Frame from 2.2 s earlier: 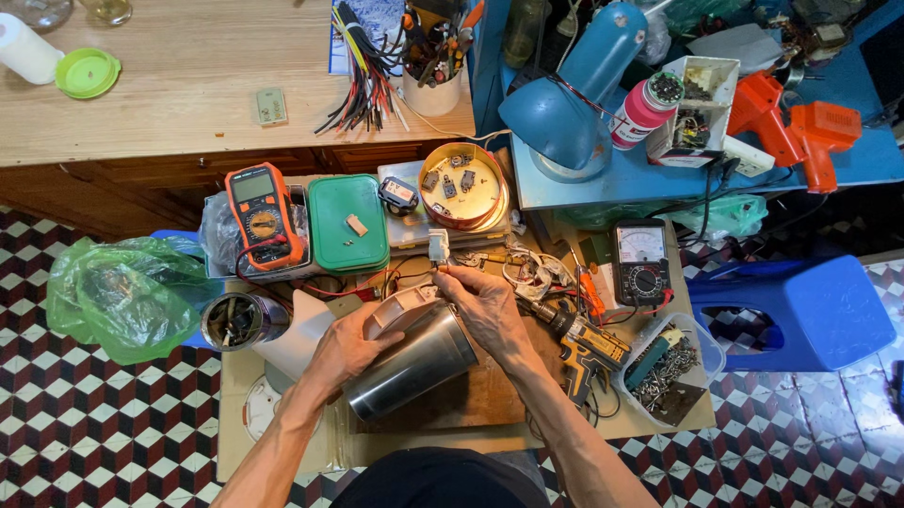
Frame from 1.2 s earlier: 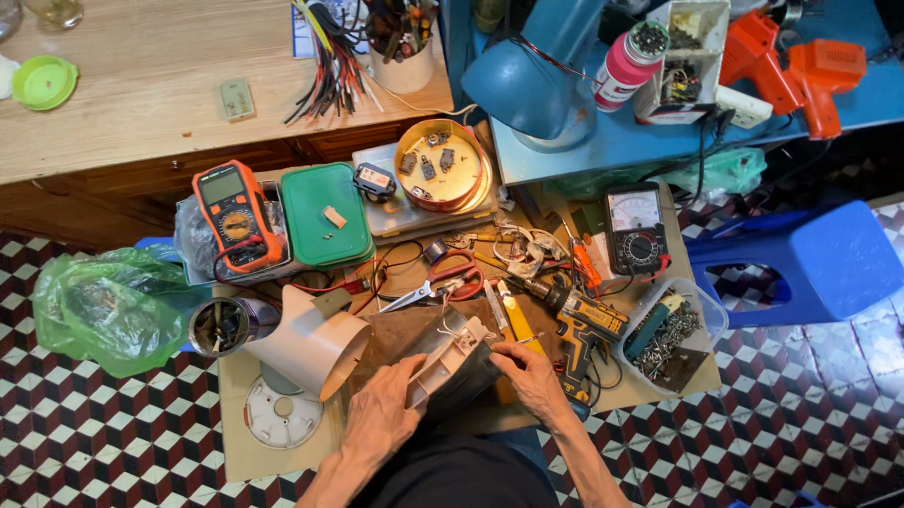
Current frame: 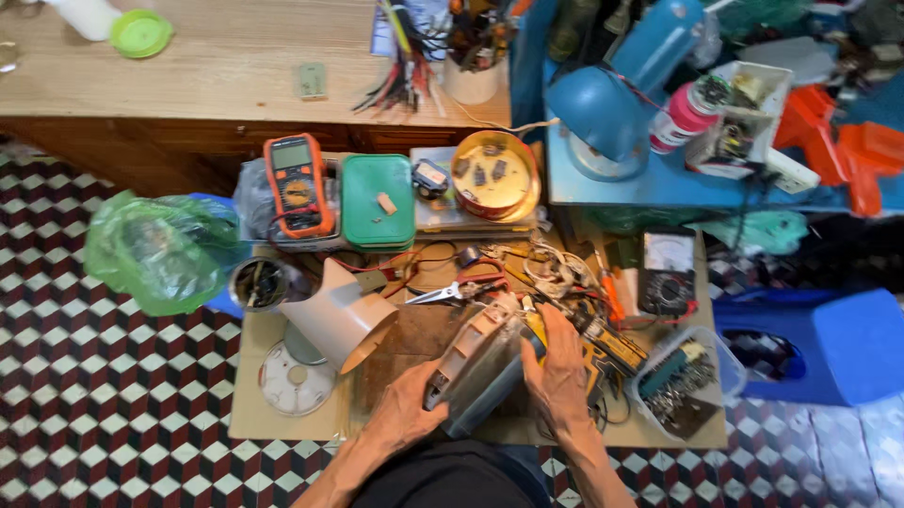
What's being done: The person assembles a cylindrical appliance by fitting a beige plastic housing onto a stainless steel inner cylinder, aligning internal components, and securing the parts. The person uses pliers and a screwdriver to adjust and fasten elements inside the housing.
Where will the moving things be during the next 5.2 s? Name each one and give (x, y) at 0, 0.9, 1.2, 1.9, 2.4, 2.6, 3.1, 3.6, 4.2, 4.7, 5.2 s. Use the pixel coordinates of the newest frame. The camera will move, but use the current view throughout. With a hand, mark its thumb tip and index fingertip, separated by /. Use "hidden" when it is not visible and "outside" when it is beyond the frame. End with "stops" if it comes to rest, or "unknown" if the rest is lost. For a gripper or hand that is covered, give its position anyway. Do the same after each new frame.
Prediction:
stainless steel cylinder: (487, 378) (480, 358) (467, 352) (436, 358) (437, 346) (437, 346) (437, 346) (436, 351) (438, 351) (437, 350) (448, 342)
beige plastic housing sleeve: (340, 317) (354, 314) (359, 339) (297, 403) (318, 423) (339, 444) (317, 449) outside (327, 441) (338, 429) (341, 435)
beige plastic handle: (470, 349) (538, 269) (542, 272) (523, 276) (510, 280) stops
left hand: (443, 406)/(443, 358) (351, 281)/(325, 281) (343, 320)/(329, 326) (230, 428)/(256, 414) (280, 484)/(307, 476) outside/(274, 461) (234, 482)/(266, 470) outside (282, 461)/(298, 446) (279, 433)/(303, 434) (277, 442)/(300, 429)
right hand: (522, 341)/(538, 304) (547, 284)/(565, 277) (549, 281)/(571, 267) (463, 308)/(469, 316) (365, 422)/(346, 412) (413, 451)/(395, 452) (391, 466)/(372, 466) (445, 296)/(469, 295) (461, 299)/(465, 307) (477, 305)/(469, 308) (496, 295)/(487, 301)

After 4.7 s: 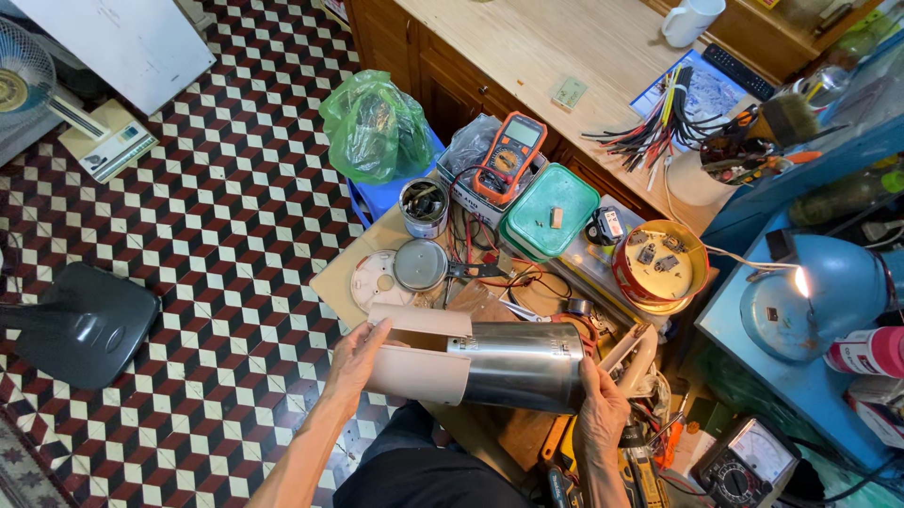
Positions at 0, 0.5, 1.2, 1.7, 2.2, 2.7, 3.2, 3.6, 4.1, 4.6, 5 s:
stainless steel cylinder: (518, 365) (532, 367) (534, 364) (526, 363) (511, 357) (489, 353) (494, 355) (496, 360) (495, 367) (483, 394) (488, 396)
beige plastic housing sleeve: (418, 354) (418, 360) (434, 353) (448, 352) (460, 368) (461, 352) (489, 358) (491, 369) (496, 365) (514, 370) (509, 386)
beige plastic handle: (631, 360) (634, 359) (636, 356) (635, 362) (633, 359) (603, 365) (595, 362) stops
left hand: (386, 320)/(393, 335) (382, 324)/(394, 330) (393, 318)/(404, 316) (412, 309)/(427, 319) (438, 322)/(444, 323) (494, 347)/(478, 352) (546, 395)/(537, 378) (469, 413)/(445, 336) (458, 316)/(460, 296) (463, 385)/(479, 337) (436, 394)/(481, 359)
right hand: (591, 360)/(578, 357) (613, 366)/(598, 364) (619, 364)/(605, 358) (608, 372)/(591, 367) (594, 362)/(576, 361) (546, 357)/(526, 354) (546, 386)/(548, 363) (506, 406)/(542, 365) (548, 406)/(547, 399) (499, 424)/(525, 408) (459, 461)/(514, 442)

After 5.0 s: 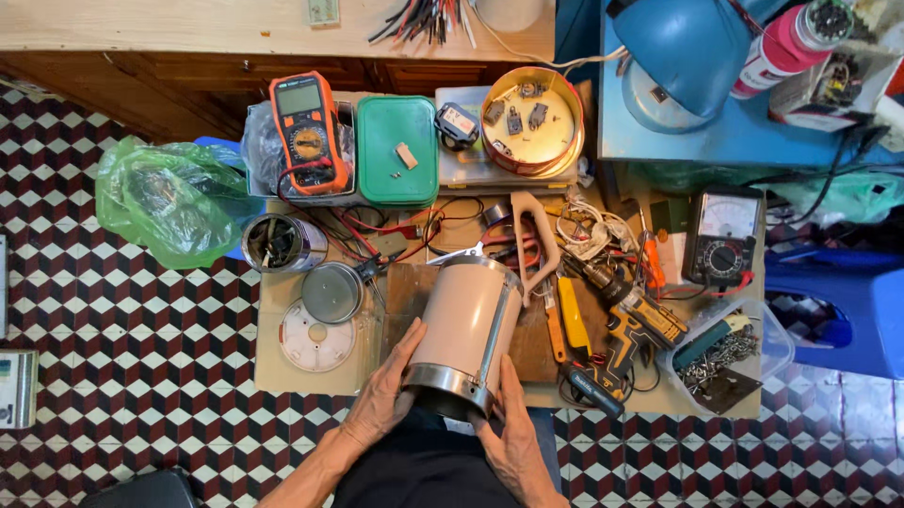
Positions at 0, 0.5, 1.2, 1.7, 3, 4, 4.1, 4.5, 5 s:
stainless steel cylinder: (460, 339) (455, 367) (471, 351) (468, 352) (470, 351) (451, 333) (446, 331) stops
beige plastic housing sleeve: (463, 325) (457, 365) (474, 349) (471, 349) (472, 352) (450, 338) (446, 336) stops
left hand: (410, 382)/(421, 323) (457, 362)/(421, 313) (479, 362)/(434, 272) (478, 350)/(429, 277) (479, 352)/(428, 281) (476, 337)/(438, 277) (469, 338)/(443, 284) (467, 319)/(446, 302) (471, 318)/(451, 305)
right hand: (473, 417)/(507, 360) (479, 423)/(485, 381) (495, 367)/(519, 326) (484, 377)/(518, 322) (480, 381)/(518, 325) (481, 276)/(480, 273) (477, 279)/(479, 284) (480, 290)/(490, 308) (485, 293)/(497, 313)

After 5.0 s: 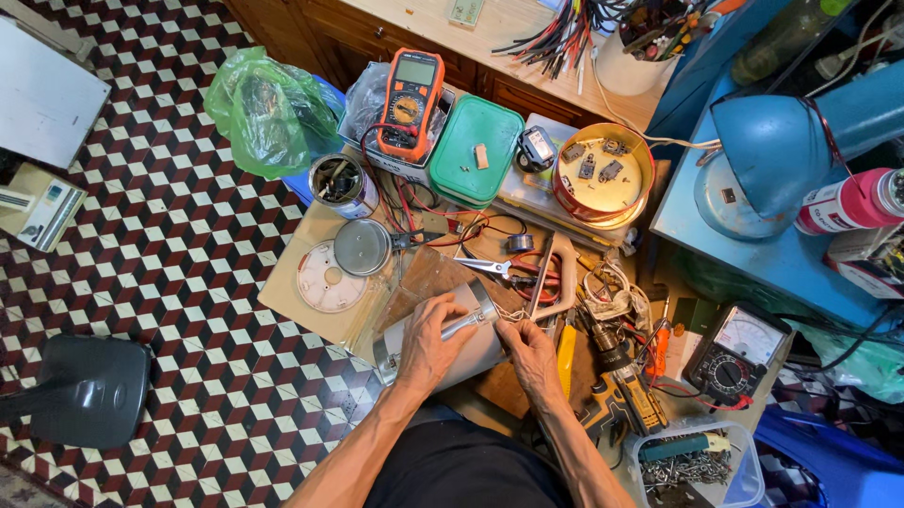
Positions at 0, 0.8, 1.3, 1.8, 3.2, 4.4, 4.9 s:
beige plastic handle: (554, 277) (554, 277) (554, 277) (554, 277) (554, 277) (566, 291) (595, 281)
left hand: (474, 329)/(462, 311) (479, 335)/(466, 315) (478, 338)/(465, 315) (489, 334)/(480, 311) (399, 310)/(388, 288) (458, 351)/(457, 321) (449, 343)/(436, 319)
right hand: (496, 314)/(498, 336) (499, 317)/(496, 335) (499, 315)/(492, 330) (515, 323)/(510, 334) (496, 348)/(496, 316) (560, 293)/(574, 311) (609, 309)/(605, 289)

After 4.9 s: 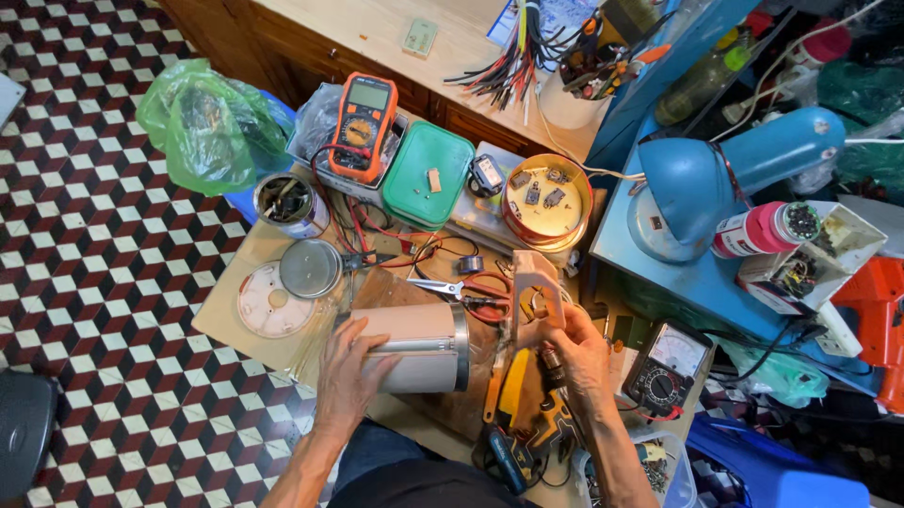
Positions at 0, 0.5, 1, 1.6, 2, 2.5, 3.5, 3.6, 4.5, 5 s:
beige plastic housing sleeve: (403, 349) (397, 348) (400, 347) (402, 348) (410, 359) (413, 364) (408, 360) (408, 358) (400, 349) (402, 354)
beige plastic handle: (535, 298) (574, 322) (573, 349) (566, 378) (552, 423) (516, 420) (425, 351) (440, 346) (459, 280) (457, 276)
left hand: (394, 361)/(381, 337) (386, 351)/(369, 327) (389, 351)/(373, 327) (389, 353)/(371, 328) (387, 363)/(372, 339) (390, 370)/(375, 347) (374, 370)/(382, 339) (379, 372)/(381, 343) (393, 374)/(387, 351) (390, 378)/(383, 355)
right hand: (548, 324)/(544, 305) (559, 333)/(558, 327) (549, 349)/(558, 332) (564, 363)/(555, 337) (536, 414)/(531, 379) (550, 368)/(542, 367) (467, 356)/(484, 333) (482, 367)/(495, 349) (433, 277)/(444, 258) (454, 265)/(461, 253)

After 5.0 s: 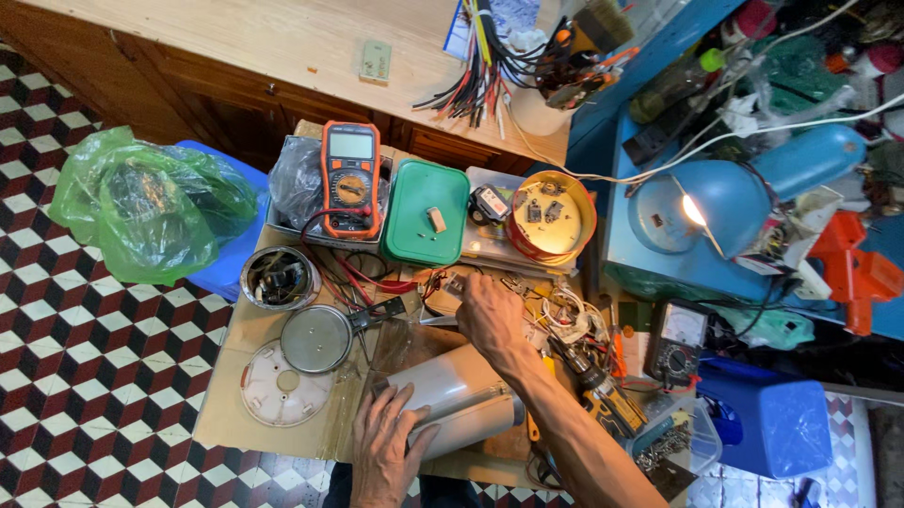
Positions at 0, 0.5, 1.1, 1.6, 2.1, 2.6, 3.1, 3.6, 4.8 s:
stainless steel cylinder: (449, 402) (456, 418) (455, 419) (463, 426) (463, 426) (463, 426) (463, 426) (463, 428) (423, 400)
beige plastic housing sleeve: (449, 402) (459, 420) (460, 420) (482, 429) (482, 429) (482, 429) (482, 429) (483, 429) (422, 413)
beige plastic handle: (466, 301) (596, 373) (575, 380) (590, 371) (584, 368) (581, 383) (562, 400) (500, 435) (430, 384)
left hand: (436, 426)/(424, 406) (436, 452)/(444, 417) (444, 453)/(460, 418) (543, 427)/(580, 370) (536, 428)/(530, 422) (557, 478)/(556, 463) (571, 477)/(577, 453) (517, 483)/(510, 464) (400, 415)/(378, 370)
right hand: (467, 294)/(471, 280) (632, 395)/(630, 381) (608, 369)/(595, 363) (609, 342)/(593, 338) (601, 346)/(590, 333) (620, 348)/(586, 333) (557, 421)/(546, 352) (442, 453)/(439, 430) (442, 409)/(425, 358)

